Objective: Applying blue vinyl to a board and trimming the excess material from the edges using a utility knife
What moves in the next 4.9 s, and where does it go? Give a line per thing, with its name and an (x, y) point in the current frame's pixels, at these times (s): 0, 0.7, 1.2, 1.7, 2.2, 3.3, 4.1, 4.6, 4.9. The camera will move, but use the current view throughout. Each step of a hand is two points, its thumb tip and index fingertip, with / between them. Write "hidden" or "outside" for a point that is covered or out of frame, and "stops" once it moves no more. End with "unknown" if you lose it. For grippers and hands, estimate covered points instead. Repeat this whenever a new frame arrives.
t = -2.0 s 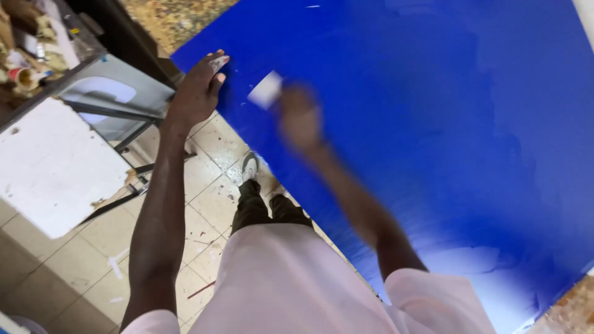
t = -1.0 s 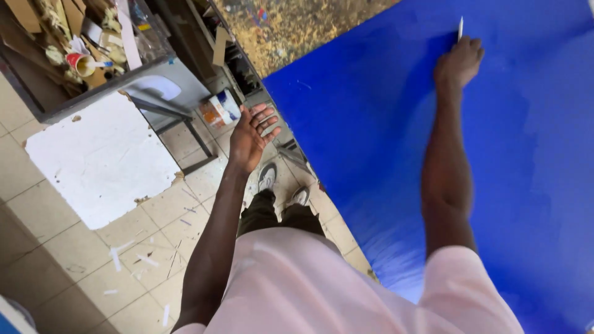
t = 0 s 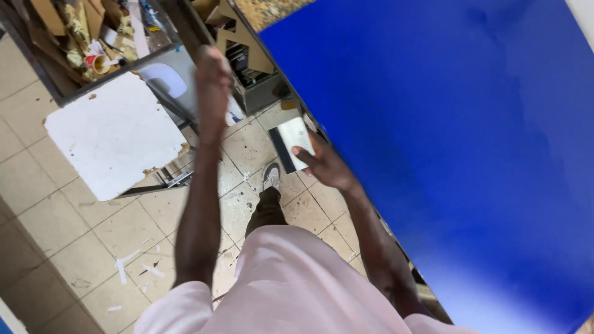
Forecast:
white squeegee with black felt edge: (291, 145) (372, 295) (375, 322) outside (482, 333) (391, 279) outside (451, 284) (532, 238)
left hand: (221, 63)/(225, 77) (291, 250)/(289, 228) (280, 268)/(290, 262) outside (406, 286)/(403, 281) (353, 252)/(368, 246) (388, 282)/(397, 279) (434, 324)/(443, 313) (423, 327)/(432, 311)
right hand: (293, 146)/(288, 135) (371, 294)/(366, 289) (376, 329)/(373, 316) outside outside/(489, 330) (413, 268)/(407, 259) outside/(454, 333) (482, 285)/(483, 279) (534, 254)/(533, 247)

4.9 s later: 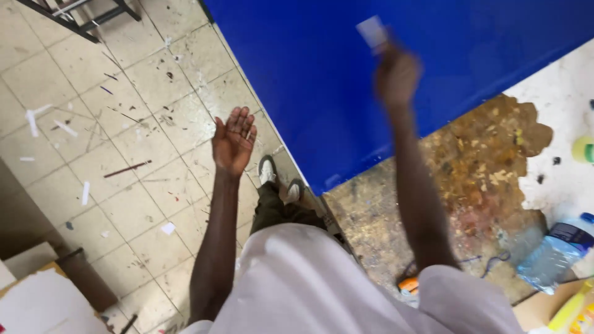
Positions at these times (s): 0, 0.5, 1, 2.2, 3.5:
white squeegee with black felt edge: (373, 32) (330, 19) (338, 62) (364, 161) (237, 163)
large blue vinyl-covered board: (371, 65) (371, 65) (371, 65) (367, 112) (328, 112)
left hand: (216, 119)/(238, 110) (188, 97)/(218, 86) (220, 112)/(244, 104) (288, 163)/(302, 165) (213, 174)/(236, 173)
right hand: (378, 62)/(375, 48) (340, 37)/(333, 38) (356, 74)/(350, 74) (354, 174)/(358, 173) (262, 169)/(259, 157)

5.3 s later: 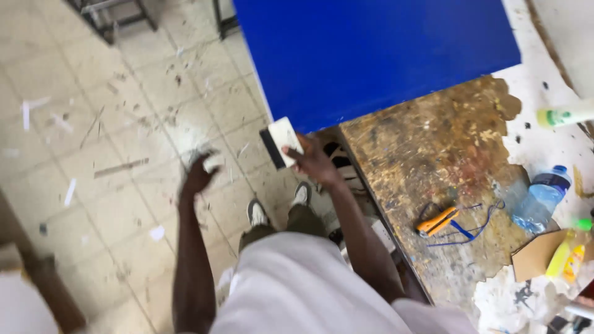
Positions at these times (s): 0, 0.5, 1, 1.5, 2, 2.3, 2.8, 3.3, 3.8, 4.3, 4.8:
white squeegee with black felt edge: (281, 143) (396, 134) stops
orange utility knife: (437, 222) (437, 222) (429, 214) (304, 142) (221, 109) (235, 62) (246, 16) (247, 30) (243, 11) outside outside
left hand: (218, 170)/(206, 159) (314, 175)/(314, 173) (348, 180)/(347, 184) (293, 155)/(299, 158) (221, 99)/(241, 110) (228, 52)/(248, 73) (224, 28)/(229, 33) outside/(228, 13) outside/(220, 3) outside outside
right hand: (283, 148)/(280, 137) (392, 147)/(399, 140) (427, 206)/(451, 201) (307, 134)/(326, 114) (234, 122)/(213, 96) (238, 73)/(226, 45) (244, 11)/(244, 17) (243, 25)/(248, 28) (239, 6)/(244, 14) outside outside

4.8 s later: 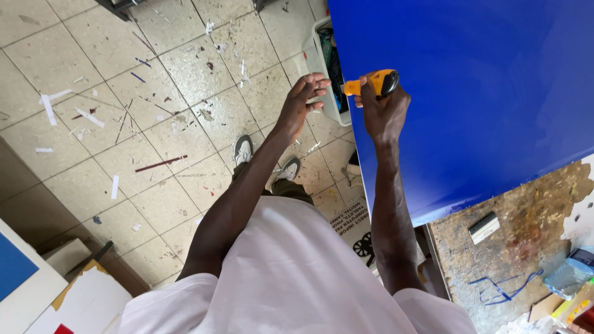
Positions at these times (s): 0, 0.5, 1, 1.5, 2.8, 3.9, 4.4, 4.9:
orange utility knife: (369, 84) (390, 121) (380, 134) (372, 109) (364, 31) outside outside outside
left hand: (311, 78)/(323, 73) (353, 113)/(352, 102) (336, 98)/(342, 99) (332, 100)/(340, 102) (322, 66)/(310, 35) (321, 61)/(321, 68) (303, 67)/(307, 68) (300, 2)/outside
right hand: (367, 78)/(364, 80) (390, 111)/(386, 112) (378, 129)/(375, 128) (370, 102)/(368, 102) (356, 22)/(359, 23) outside outside outside

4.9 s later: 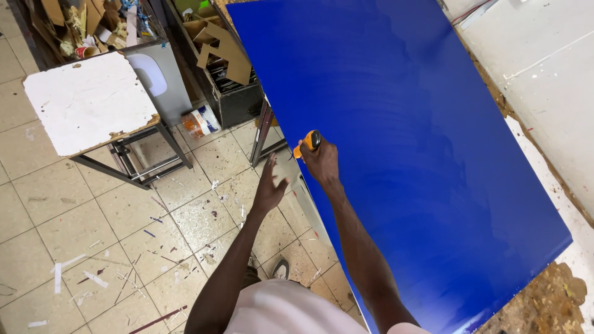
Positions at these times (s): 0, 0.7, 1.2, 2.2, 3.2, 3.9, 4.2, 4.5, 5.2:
orange utility knife: (307, 145) (306, 139) (305, 132) (298, 115) (278, 83) (272, 64) (263, 47) (260, 38) (261, 37)
thin blue vinyl strip: hidden hidden hidden hidden hidden (268, 106) (267, 103) (239, 84) hidden
left hand: (287, 182)/(275, 156) (294, 167)/(294, 177) (292, 169)/(291, 177) (290, 169)/(288, 178) (269, 105)/(251, 95) (272, 118)/(276, 124) (270, 122)/(277, 125) (262, 106)/(250, 92) (257, 70)/(257, 74)
right hand: (302, 142)/(306, 149) (302, 137)/(306, 146) (300, 128)/(303, 136) (293, 112)/(297, 118) (272, 78)/(278, 88) (267, 61)/(272, 70) (259, 43)/(264, 52) (256, 33)/(261, 43) (256, 31)/(263, 40)

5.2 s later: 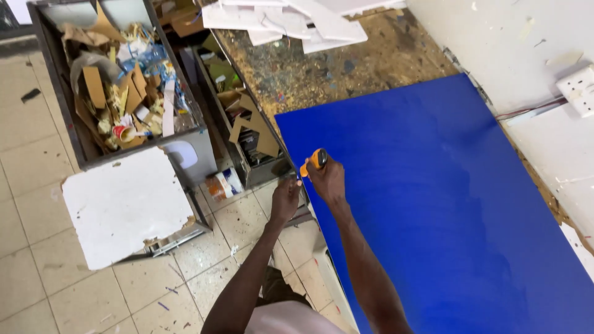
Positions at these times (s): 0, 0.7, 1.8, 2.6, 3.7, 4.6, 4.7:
orange utility knife: (313, 163) (309, 137) (308, 147) (301, 129) (293, 123) (332, 153) (331, 159)
large blue vinyl-covered board: (441, 225) (441, 225) (441, 225) (441, 225) (441, 225) (434, 224) (428, 229)
left hand: (300, 181)/(299, 182) (297, 184)/(302, 186) (294, 185)/(299, 188) (296, 186)/(301, 190) (298, 184)/(304, 191) (309, 184)/(306, 197) (306, 193)/(302, 206)
right hand: (309, 159)/(314, 166) (304, 134)/(308, 141) (305, 142)/(307, 147) (298, 122)/(302, 130) (289, 113)/(292, 120) (335, 142)/(331, 147) (333, 146)/(330, 152)

